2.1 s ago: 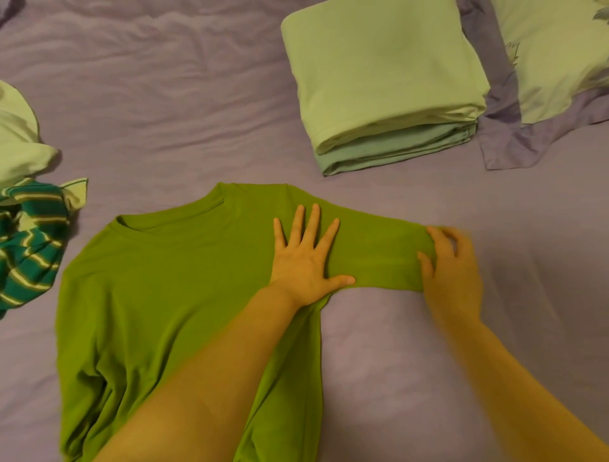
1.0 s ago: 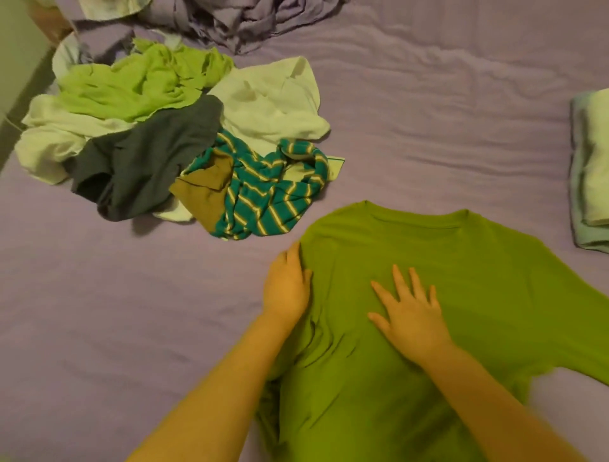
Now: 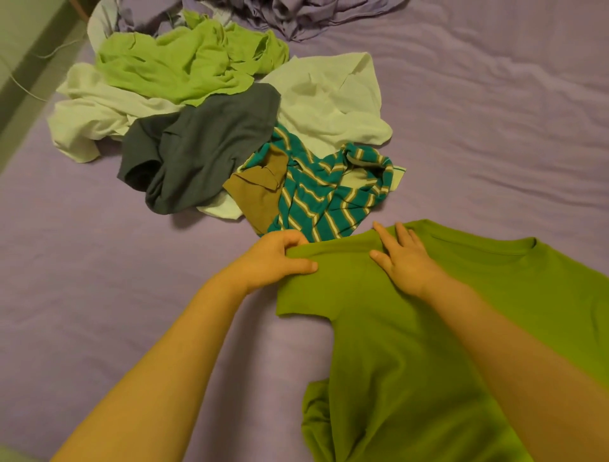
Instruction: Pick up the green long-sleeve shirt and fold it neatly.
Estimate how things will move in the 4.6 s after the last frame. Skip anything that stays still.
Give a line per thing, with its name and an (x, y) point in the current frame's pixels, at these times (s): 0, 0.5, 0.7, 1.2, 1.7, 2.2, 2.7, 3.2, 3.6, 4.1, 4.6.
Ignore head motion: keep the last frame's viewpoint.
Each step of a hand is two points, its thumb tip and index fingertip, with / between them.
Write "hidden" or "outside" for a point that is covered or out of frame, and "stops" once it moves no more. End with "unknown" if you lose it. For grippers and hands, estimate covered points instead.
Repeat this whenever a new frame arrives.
olive green shirt: (447, 381) (440, 378) (439, 375) (424, 363) (429, 356) (461, 358) (464, 334) (469, 344) (476, 359) (468, 378) (467, 439)
left hand: (318, 267)/(310, 262) (289, 279)/(278, 271) (273, 288)/(262, 280) (247, 238)/(247, 243) (363, 262)/(372, 249) (422, 227)/(418, 208) (427, 192)/(421, 187) (426, 382)/(414, 348) (339, 408)/(319, 387) outside outside
right hand: (371, 249)/(376, 221) (329, 259)/(323, 248) (331, 249)/(336, 244) (340, 216)/(352, 219) (394, 251)/(402, 237) (536, 250)/(540, 234) (551, 229)/(552, 221) (446, 394)/(439, 365) outside/(381, 434) (363, 449)/(362, 410) outside

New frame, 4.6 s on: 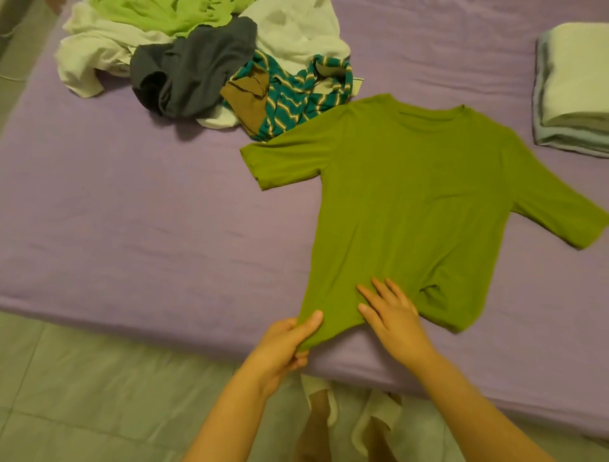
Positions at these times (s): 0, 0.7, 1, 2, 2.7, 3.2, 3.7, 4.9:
olive green shirt: (409, 210) (415, 211) (410, 215) (419, 235) (410, 234) (433, 226) (421, 228) (426, 224)
left hand: (322, 313)/(324, 341) (296, 321)/(281, 308) (412, 315)/(414, 304) (497, 327)/(496, 324) (522, 208)/(510, 204) (525, 222)/(529, 201) (485, 312)/(469, 279) (396, 324)/(391, 320)
right hand: (359, 306)/(358, 283) (408, 335)/(409, 295) (441, 332)/(449, 303) (504, 346)/(504, 339) unknown

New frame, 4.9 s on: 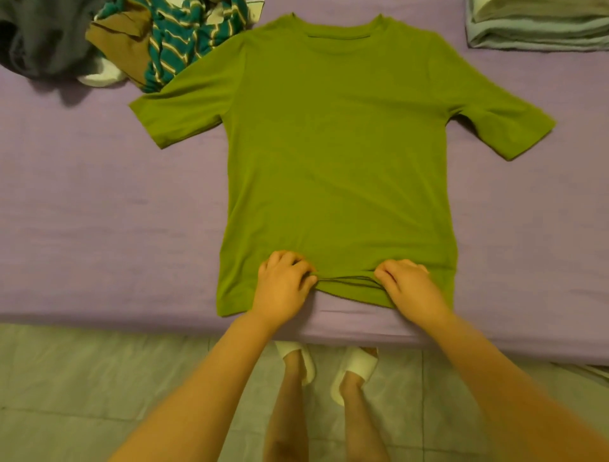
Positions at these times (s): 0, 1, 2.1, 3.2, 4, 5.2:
olive green shirt: (338, 157) (335, 164) (333, 170) (328, 173) (332, 173) (340, 177)
left hand: (315, 273)/(313, 270) (307, 260)/(314, 260) (311, 307)/(313, 309) (217, 288)/(215, 292) (352, 314)/(364, 297) (380, 242)/(385, 212)
right hand: (376, 270)/(379, 277) (350, 307)/(351, 291) (357, 311)/(354, 303) (286, 323)/(278, 290) (403, 313)/(393, 302) (415, 248)/(414, 229)

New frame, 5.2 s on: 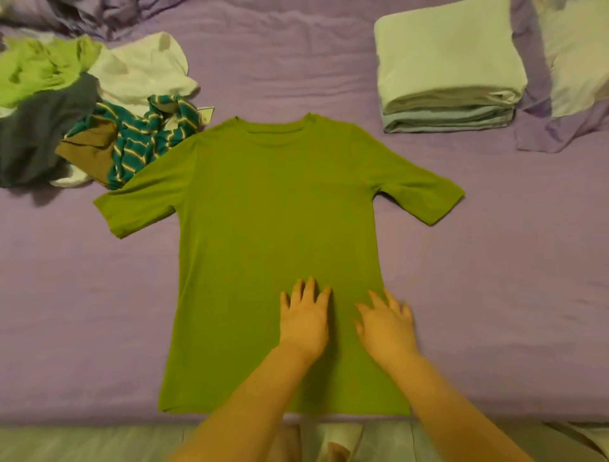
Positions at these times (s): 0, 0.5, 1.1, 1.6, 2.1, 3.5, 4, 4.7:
olive green shirt: (281, 252) (279, 237) (277, 222) (280, 211) (285, 204) (281, 232) (261, 226) (236, 220)
left hand: (321, 312)/(325, 281) (323, 222)/(325, 192) (348, 138)/(354, 125) (386, 162)/(370, 145) (336, 126)/(360, 141) (299, 183)/(291, 157) (183, 175)/(176, 156) (130, 194)/(120, 199)
right hand: (353, 315)/(354, 295) (339, 216)/(345, 188) (392, 165)/(395, 156) (408, 169)/(426, 172) (368, 133)/(371, 135) (323, 171)/(338, 166) (250, 173)/(268, 160) (170, 190)/(182, 156)

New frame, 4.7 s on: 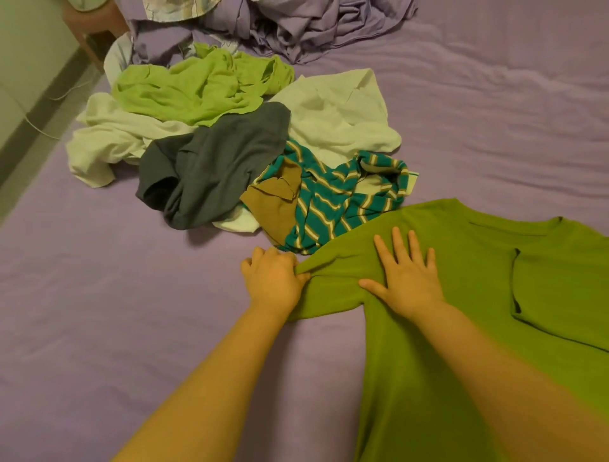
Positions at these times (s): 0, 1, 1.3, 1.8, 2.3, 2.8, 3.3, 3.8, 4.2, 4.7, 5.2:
olive green shirt: (471, 367) (508, 378) (504, 370) (509, 374) (510, 407) (527, 443) (520, 443) (532, 435) (545, 409) (528, 323) (512, 307)
left hand: (309, 268)/(292, 268) (406, 281)/(415, 269) (420, 285)/(425, 257) (426, 306)/(421, 254) outside/(495, 457) outside outside outside outside/(505, 458) (483, 265)/(480, 276) (463, 277)/(463, 254)
right hand: (358, 276)/(377, 232) (450, 265)/(484, 249) (471, 269)/(466, 259) (457, 318)/(466, 287) outside outside outside outside outside (576, 285)/(563, 279) (543, 288)/(544, 254)

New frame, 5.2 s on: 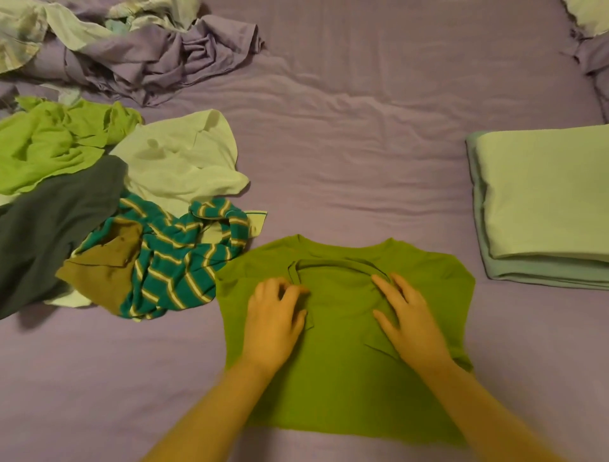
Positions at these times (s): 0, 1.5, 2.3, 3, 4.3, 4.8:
olive green shirt: (347, 338) (349, 336) (350, 338) (355, 340) (321, 336) (292, 341)
left hand: (304, 316)/(302, 293) (359, 294)/(345, 261) (387, 314)/(371, 280) (342, 361)/(315, 325) (389, 352)/(378, 347) (277, 385)/(280, 352)
right hand: (376, 313)/(375, 279) (428, 292)/(423, 281) (412, 304)/(415, 282) (412, 333)/(422, 312) (393, 296)/(381, 277) (271, 281)/(272, 273)

